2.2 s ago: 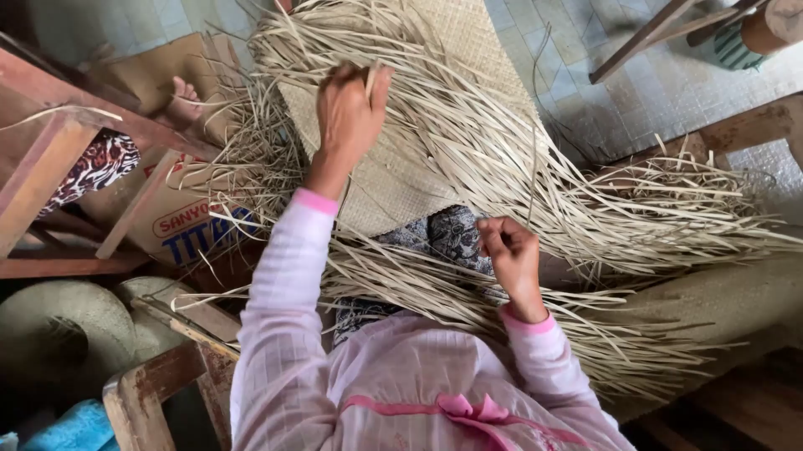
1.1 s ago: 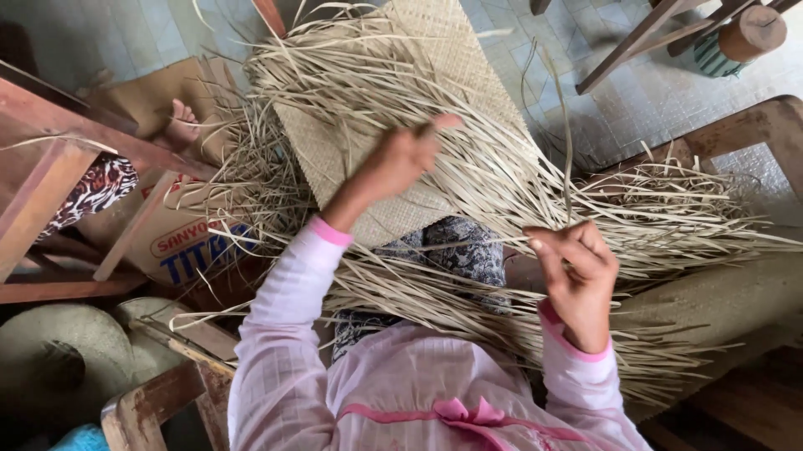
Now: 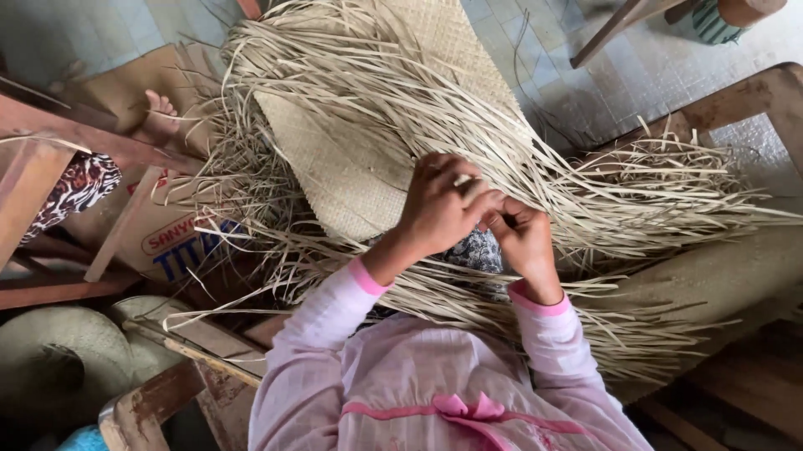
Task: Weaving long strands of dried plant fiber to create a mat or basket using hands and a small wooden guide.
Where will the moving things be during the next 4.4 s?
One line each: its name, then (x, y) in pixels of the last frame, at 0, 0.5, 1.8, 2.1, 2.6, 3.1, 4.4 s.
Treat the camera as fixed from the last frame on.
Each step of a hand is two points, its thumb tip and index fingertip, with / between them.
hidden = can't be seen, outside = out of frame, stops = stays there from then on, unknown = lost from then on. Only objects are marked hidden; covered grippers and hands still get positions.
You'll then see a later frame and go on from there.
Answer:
small flat wooden guide: (472, 192) (465, 167) (468, 170) (502, 141) (364, 77) (460, 129) (468, 189)
long dried fiber strand: (492, 204) (468, 206) (489, 170) (502, 166) (458, 161) (486, 175) (488, 201)
left hand: (496, 190)/(470, 203) (480, 166)/(456, 187) (500, 135)/(478, 165) (516, 145)/(488, 166) (383, 66)/(372, 108) (489, 133)/(466, 154) (490, 179)/(481, 186)
right hand: (481, 208)/(477, 212) (478, 218)/(475, 228) (487, 181)/(490, 176) (487, 180)/(491, 186) (532, 222)/(529, 224) (502, 192)/(499, 193) (498, 203)/(498, 215)

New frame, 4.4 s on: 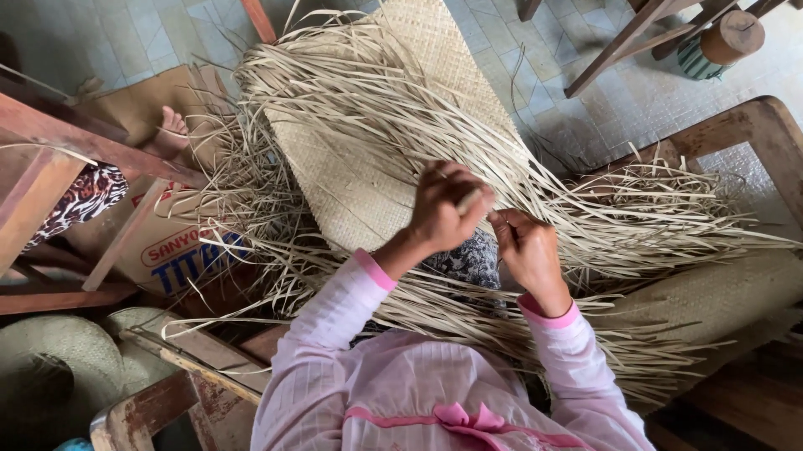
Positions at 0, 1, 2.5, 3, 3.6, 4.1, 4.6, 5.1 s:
small flat wooden guide: (468, 200) (431, 139) (400, 127) (426, 156) (449, 172) (395, 131) (421, 159) (449, 187)
long dried fiber strand: (487, 213) (471, 210) (460, 199) (475, 196) (471, 216) (489, 193) (466, 212) (462, 216)
left hand: (490, 191)/(480, 199) (453, 135)/(432, 146) (414, 121)/(396, 151) (452, 159)/(437, 166) (466, 163)/(446, 186) (410, 128)/(391, 150) (422, 174)/(404, 183) (453, 169)/(439, 181)
right hand: (496, 216)/(497, 228) (513, 257)/(503, 273) (513, 250)/(508, 254) (499, 213)/(497, 221) (492, 238)/(490, 248) (573, 253)/(579, 244) (496, 236)/(494, 245) (472, 223)/(471, 224)

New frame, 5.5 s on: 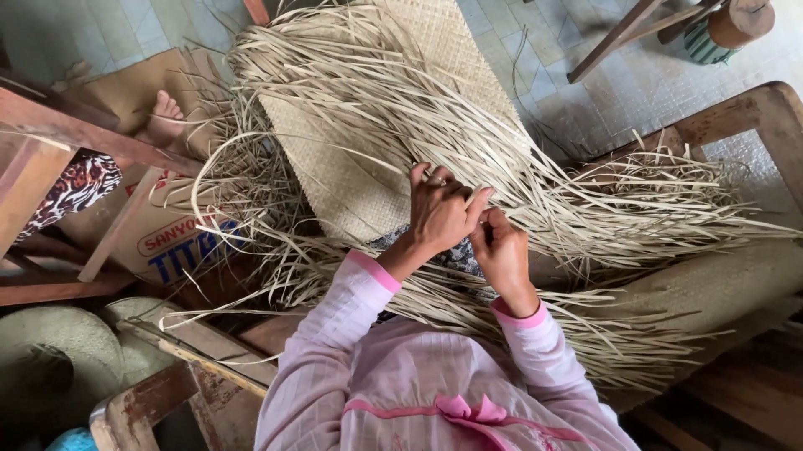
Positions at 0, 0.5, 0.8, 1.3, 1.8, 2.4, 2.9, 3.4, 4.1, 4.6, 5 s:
small flat wooden guide: (472, 199) (472, 200) (472, 200) (473, 200) (359, 138) (464, 222) (502, 209) (454, 168) (417, 244) (390, 188) (362, 132)
long dried fiber strand: (478, 213) (454, 200) (452, 191) (477, 222) (448, 207) (486, 207) (501, 219) (481, 229) (464, 219) (361, 118) (429, 183)
left hand: (489, 194)/(468, 202) (416, 116)/(393, 136) (406, 120)/(393, 123) (487, 194)/(463, 209) (376, 125)/(363, 153) (490, 176)/(474, 214) (514, 208)/(491, 212) (470, 158)/(455, 187) (460, 171)/(436, 208) unknown
right hand: (474, 224)/(476, 227) (492, 247)/(491, 250) (497, 232)/(494, 237) (477, 232)/(477, 234) (530, 263)/(529, 264) (485, 218)/(486, 220) (484, 231)/(484, 234) (511, 252)/(511, 261) (480, 222)/(475, 212) (491, 213)/(486, 212) (476, 212)/(477, 210)

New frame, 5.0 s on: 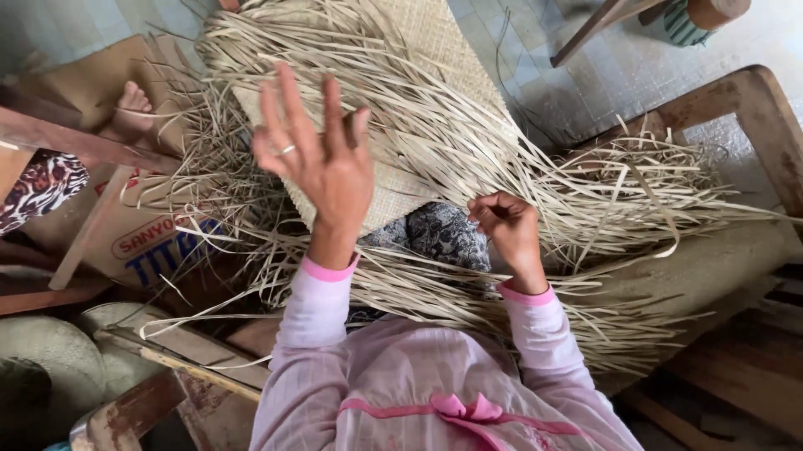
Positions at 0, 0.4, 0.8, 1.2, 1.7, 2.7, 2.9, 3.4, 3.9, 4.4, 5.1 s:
small flat wooden guide: (350, 128) (458, 192) (457, 194) (385, 148) (391, 151) (401, 157) (357, 134) (315, 121) (259, 104) (473, 209) (361, 148)
long dried fiber strand: (420, 178) (464, 208) (462, 213) (438, 213) (476, 232) (447, 219) (446, 218) (456, 223) (385, 192) (474, 227) (446, 221)
left hand: (385, 117)/(357, 92) (480, 186)/(451, 199) (475, 182)/(450, 197) (404, 135)/(385, 149) (471, 229)/(464, 225) (416, 142)/(401, 164) (368, 116)/(354, 138) (437, 167)/(414, 198) (285, 106)/(269, 144) (489, 202)/(464, 213) (374, 132)/(358, 156)
right hand: (469, 205)/(469, 203) (451, 212)/(452, 211) (459, 220)/(459, 227) (475, 253)/(472, 255) (487, 231)/(480, 236) (482, 259)/(480, 270) (513, 276)/(508, 285) (475, 227)/(488, 202) (487, 244)/(474, 249) (471, 229)/(472, 241) (513, 270)/(506, 276)

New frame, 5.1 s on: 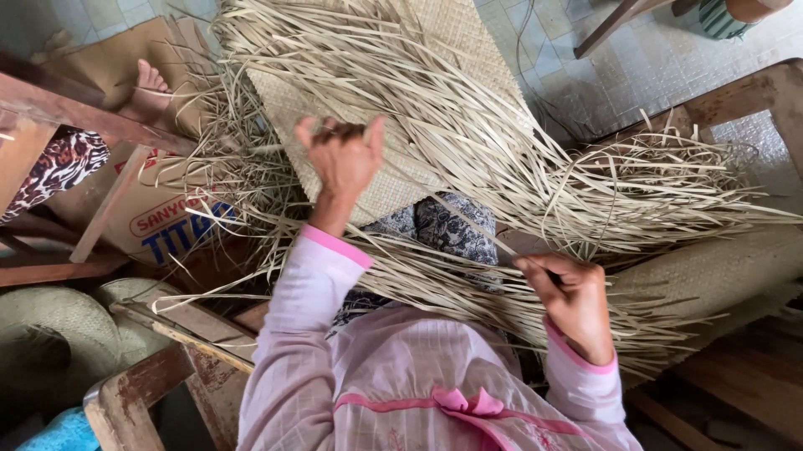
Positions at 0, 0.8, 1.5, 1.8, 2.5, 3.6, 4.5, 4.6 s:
small flat wooden guide: (369, 133) (448, 192) (452, 204) (447, 175) (455, 181) hidden hidden hidden
long dried fiber strand: (452, 209) (463, 224) (476, 205) (476, 207) (478, 213) (526, 178) (448, 201) (469, 217)
left hand: (383, 116)/(366, 141) (471, 175)/(449, 202) (478, 175)/(456, 209) (465, 172)/(445, 184) (478, 177)/(456, 186) (457, 168)/(438, 189) (396, 118)/(382, 135) (445, 167)/(429, 182)
right hand: (518, 262)/(511, 267) (476, 240)/(471, 249) (486, 215)/(479, 214) (499, 221)/(492, 226) (495, 229)/(493, 232) (534, 214)/(550, 186) (506, 240)/(497, 250) (505, 225)/(495, 238)

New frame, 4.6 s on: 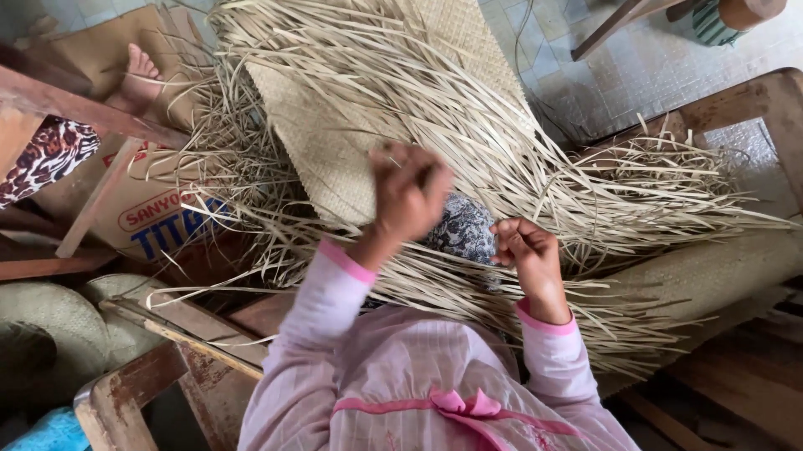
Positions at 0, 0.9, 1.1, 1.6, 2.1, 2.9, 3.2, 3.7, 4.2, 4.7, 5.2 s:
small flat wooden guide: hidden (473, 206) (434, 176) (481, 228) (429, 172) (407, 247) (288, 75) (477, 208) (416, 151) (446, 180) (474, 196)
long dried fiber strand: (472, 218) (473, 234) (463, 229) (495, 240) (474, 232) (456, 221) (419, 185) (481, 226) (458, 219) (479, 218) (479, 215)
left hand: (450, 168)/(433, 183) (494, 202)/(467, 212) (453, 163)/(434, 191) (501, 223)/(483, 227) (443, 156)/(428, 182) (455, 197)/(434, 217) (316, 64)/(280, 72) (491, 203)/(468, 214) (431, 139)/(409, 161) (465, 159)/(443, 183) (490, 192)/(472, 204)
right hand: (506, 227)/(496, 239) (478, 241)/(476, 254) (490, 264)/(484, 276) (499, 242)/(495, 255) (515, 274)/(508, 283) (469, 224)/(466, 223) (489, 235)/(481, 235) (478, 229)/(479, 239) (492, 254)/(490, 262) (490, 229)/(490, 231) (481, 224)/(476, 222)

